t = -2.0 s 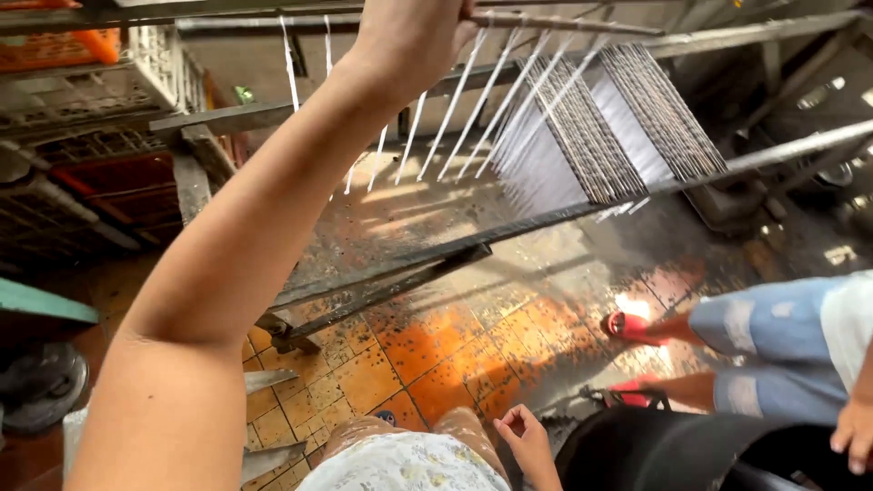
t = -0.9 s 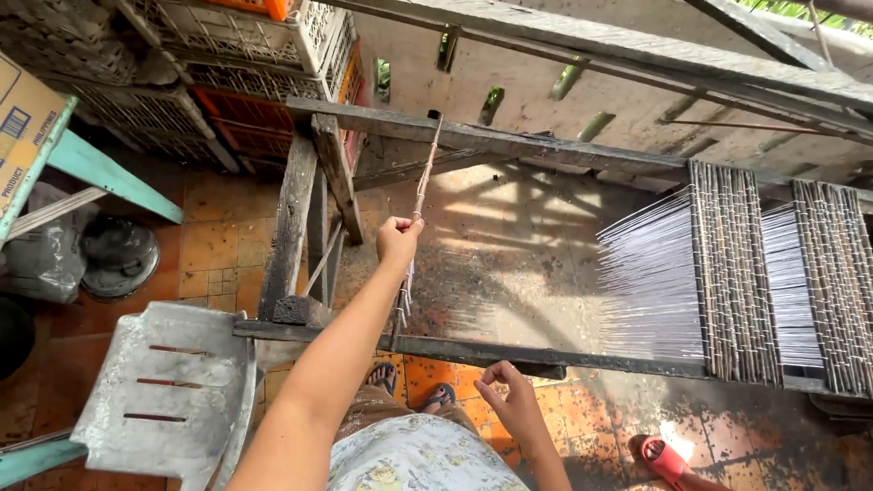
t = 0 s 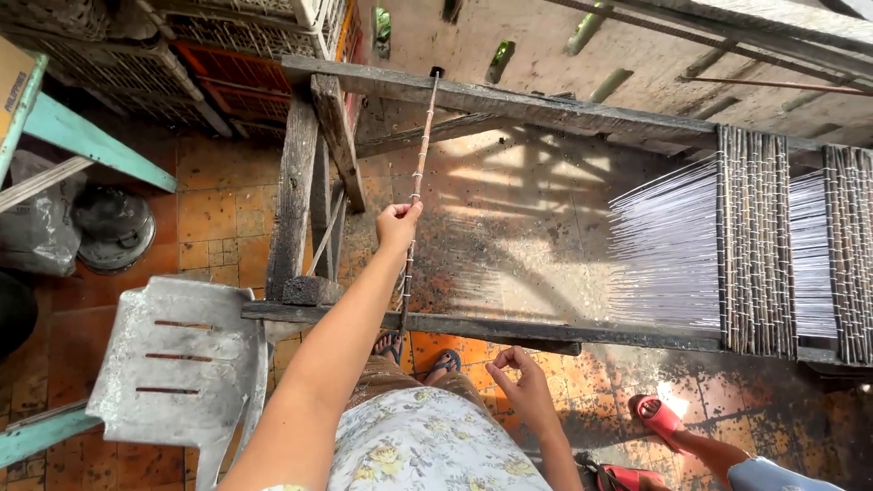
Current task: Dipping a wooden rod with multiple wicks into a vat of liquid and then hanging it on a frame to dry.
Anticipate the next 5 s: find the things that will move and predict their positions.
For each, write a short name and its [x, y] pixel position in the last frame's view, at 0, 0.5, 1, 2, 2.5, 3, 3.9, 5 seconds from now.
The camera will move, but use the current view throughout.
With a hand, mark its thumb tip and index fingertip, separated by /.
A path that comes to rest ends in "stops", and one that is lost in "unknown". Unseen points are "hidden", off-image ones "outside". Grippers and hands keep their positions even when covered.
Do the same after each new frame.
light brown wooden rod with wicks: [415, 209] [407, 205] [389, 200] [389, 200] [389, 200] [389, 200] hidden hidden
dark wooden rod with wicks: hidden hidden hidden [697, 233] outside outside hidden outside
left hand: [419, 205]/[415, 213] [424, 203]/[411, 196] [720, 283]/[714, 278] [700, 254]/[684, 250] outside outside unknown
right hand: [489, 365]/[496, 371] [527, 378]/[533, 388] [739, 338]/[751, 332] [741, 315]/[756, 297] outside outside unknown

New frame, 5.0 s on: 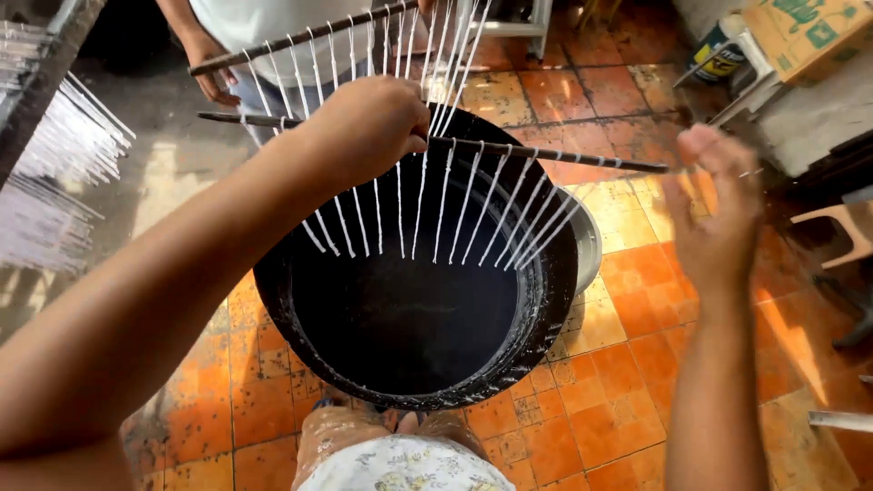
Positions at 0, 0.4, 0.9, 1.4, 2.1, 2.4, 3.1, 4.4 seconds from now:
dark wooden rod with wicks: [434, 142] [415, 195] [407, 298] [409, 300] [412, 238] [417, 197] [428, 213] [412, 279]
left hand: [425, 148]/[415, 152] [396, 200]/[392, 201] [380, 305]/[388, 304] [382, 309]/[391, 308] [396, 242]/[393, 238] [406, 203]/[406, 195] [426, 222]/[418, 223] [396, 283]/[395, 284]
right hand: [667, 175]/[680, 147] [502, 282]/[498, 268] [455, 318]/[450, 310] [454, 332]/[448, 324] [480, 309]/[474, 300] [555, 205]/[560, 184] [610, 226]/[606, 217] [468, 320]/[461, 311]

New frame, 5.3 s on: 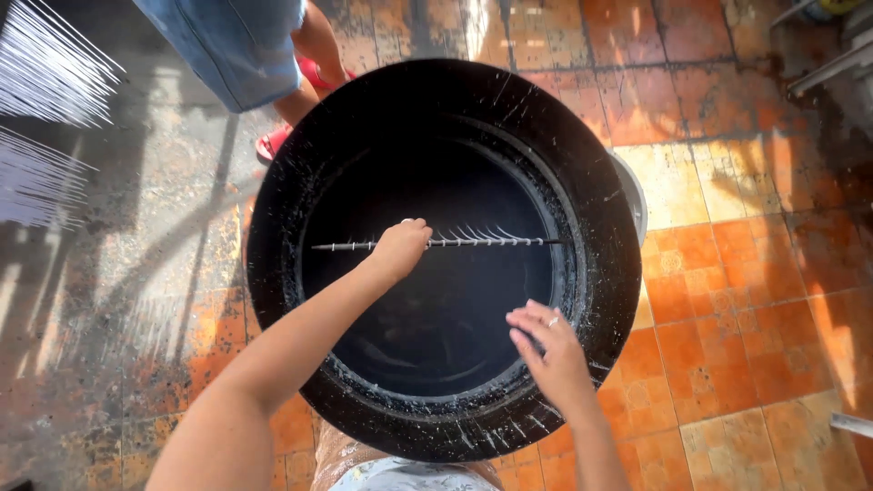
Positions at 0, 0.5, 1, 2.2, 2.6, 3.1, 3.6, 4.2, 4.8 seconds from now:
dark wooden rod with wicks: [436, 243] [500, 271] [524, 339] [473, 172] [435, 222] [426, 268] [426, 272] [445, 219] [506, 318]
left hand: [417, 246]/[420, 245] [466, 274]/[466, 264] [464, 342]/[463, 324] [455, 182]/[457, 172] [422, 222]/[424, 228] [405, 273]/[415, 271] [406, 278]/[415, 275] [437, 208]/[438, 216] [492, 329]/[495, 324]
right hand: [512, 333]/[506, 319] [552, 292]/[547, 264] [586, 354]/[569, 332] [532, 317]/[534, 292] [506, 354]/[505, 371] [475, 367]/[470, 359] [476, 370]/[470, 362] [520, 337]/[518, 322] [545, 333]/[537, 313]

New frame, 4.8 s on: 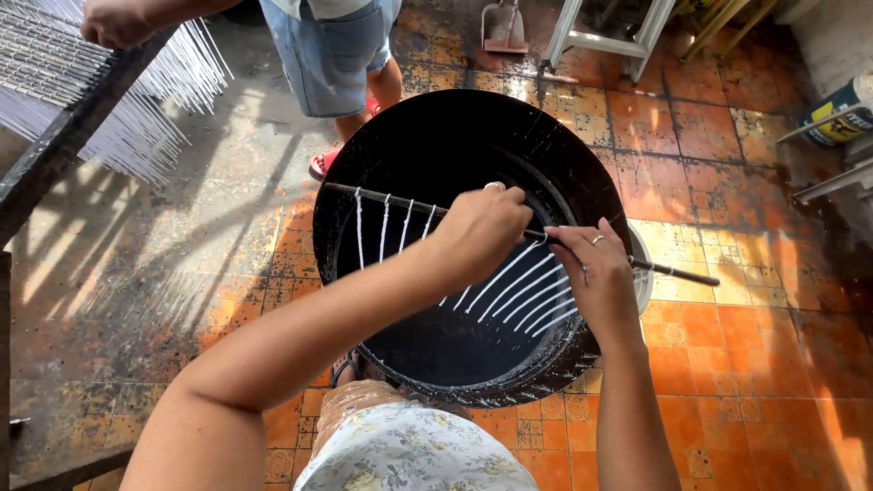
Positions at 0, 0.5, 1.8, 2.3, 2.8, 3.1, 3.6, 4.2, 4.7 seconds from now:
dark wooden rod with wicks: [521, 232] [526, 228] [503, 215] [503, 152] [465, 203] [455, 250] [453, 269] [474, 204] [538, 130]
left hand: [510, 238]/[513, 230] [425, 402]/[404, 348] [499, 222]/[505, 206] [504, 162]/[505, 151] [470, 208]/[470, 202] [455, 252]/[454, 247] [449, 272]/[449, 268] [474, 207]/[474, 202] [541, 137]/[540, 122]
right hand: [549, 249]/[544, 234] [561, 246]/[558, 228] [532, 227]/[529, 214] [543, 196]/[555, 169] [493, 294]/[493, 279] [485, 309]/[482, 298] [484, 323]/[479, 312] [489, 327]/[485, 313] [509, 308]/[506, 297]

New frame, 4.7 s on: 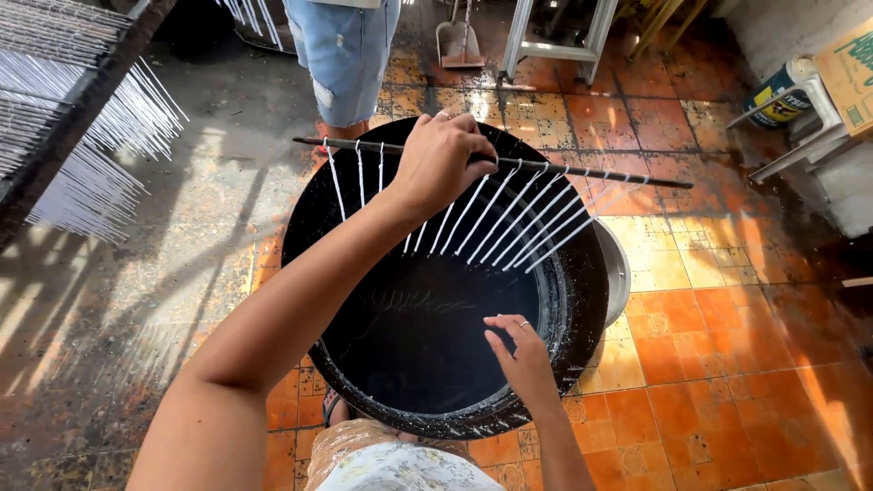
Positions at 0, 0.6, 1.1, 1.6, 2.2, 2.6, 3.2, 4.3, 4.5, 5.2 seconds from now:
dark wooden rod with wicks: [491, 161] [499, 207] [473, 193] [444, 231] [428, 324] [416, 326] [448, 251] [466, 240] [468, 248] [476, 260]
left hand: [495, 168]/[492, 154] [498, 215]/[499, 199] [476, 200]/[475, 189] [443, 234]/[442, 229] [426, 326]/[424, 324] [420, 330]/[417, 327] [445, 257]/[443, 248] [457, 237]/[450, 228] [417, 251]/[411, 243] [456, 267]/[459, 250]
right hand: [487, 335]/[483, 324] [572, 284]/[574, 280] [547, 310]/[540, 307] [503, 347]/[498, 339] [494, 349]/[489, 342] [498, 350]/[494, 342] [528, 303]/[527, 295] [523, 249]/[522, 241] [526, 255]/[525, 248] [530, 264]/[527, 257]

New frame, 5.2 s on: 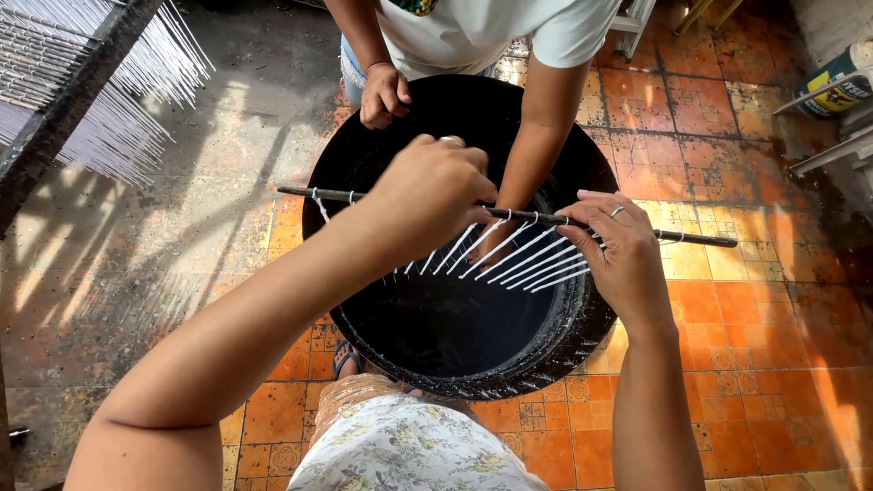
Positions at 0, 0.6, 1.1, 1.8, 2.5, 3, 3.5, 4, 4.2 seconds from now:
dark wooden rod with wicks: [505, 214] [509, 236] [513, 258] [486, 207] [438, 274] [435, 297] [451, 243] [505, 190] [514, 200]
left hand: [484, 220]/[488, 202] [518, 233]/[506, 229] [506, 247]/[504, 252] [470, 202]/[479, 210] [427, 276]/[435, 276] [418, 300]/[427, 299] [441, 241]/[448, 244] [478, 183]/[489, 197] [502, 187]/[510, 206]
right hand: [560, 222]/[558, 215] [566, 246]/[563, 239] [570, 271]/[566, 260] [542, 312]/[548, 287] [497, 332]/[500, 323] [496, 326]/[501, 320] [498, 334]/[501, 329] [501, 345]/[501, 342] [500, 349]/[502, 347]

